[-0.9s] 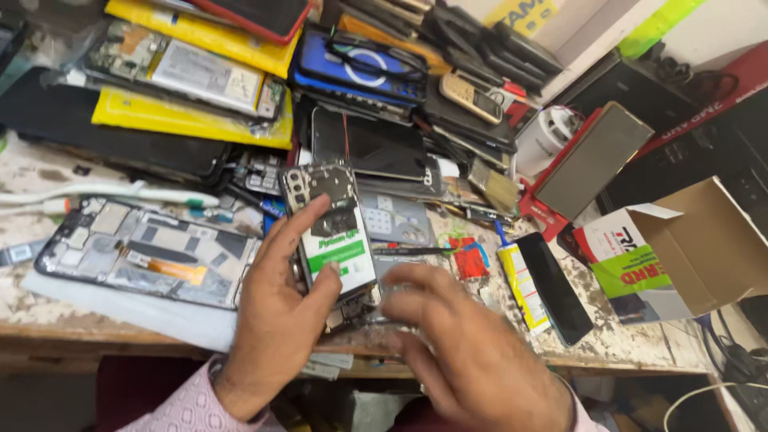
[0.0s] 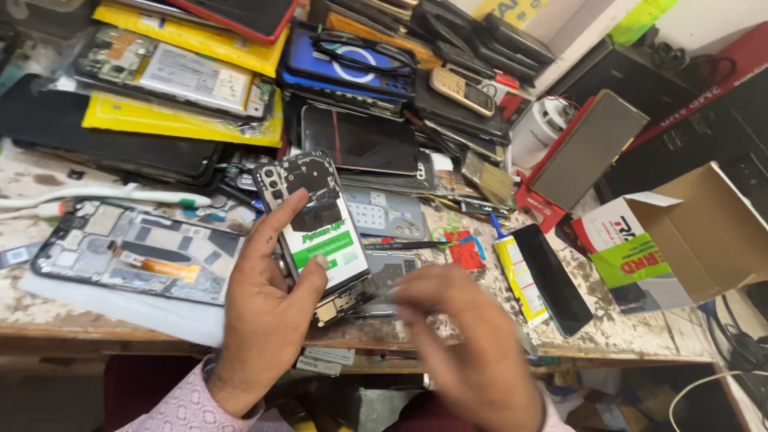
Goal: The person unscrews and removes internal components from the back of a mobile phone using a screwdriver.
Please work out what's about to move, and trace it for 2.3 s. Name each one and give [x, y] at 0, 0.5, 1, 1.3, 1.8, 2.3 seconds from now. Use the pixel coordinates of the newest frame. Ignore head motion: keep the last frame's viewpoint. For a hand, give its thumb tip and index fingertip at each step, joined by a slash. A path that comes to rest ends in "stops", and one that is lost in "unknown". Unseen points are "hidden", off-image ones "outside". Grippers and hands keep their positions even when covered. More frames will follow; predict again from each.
opened phone with green and white battery: [316, 236] [298, 229] [259, 243] [248, 262] [231, 296] [267, 295]
grey-blue phone back cover: [382, 281] [382, 281] [382, 281] [382, 281] [352, 301] [386, 308]
small screwdriver: [456, 300] [484, 296] [501, 309] hidden hidden hidden
left hand: [323, 263]/[304, 196] [297, 258]/[271, 191] [251, 271]/[222, 200] [239, 287]/[223, 217] [230, 298]/[231, 249] [308, 351]/[284, 260]
right hand: [407, 316]/[406, 293] [470, 297]/[475, 287] [387, 300]/[386, 292] [397, 269]/[391, 261] [369, 264]/[372, 255] [385, 267]/[386, 264]

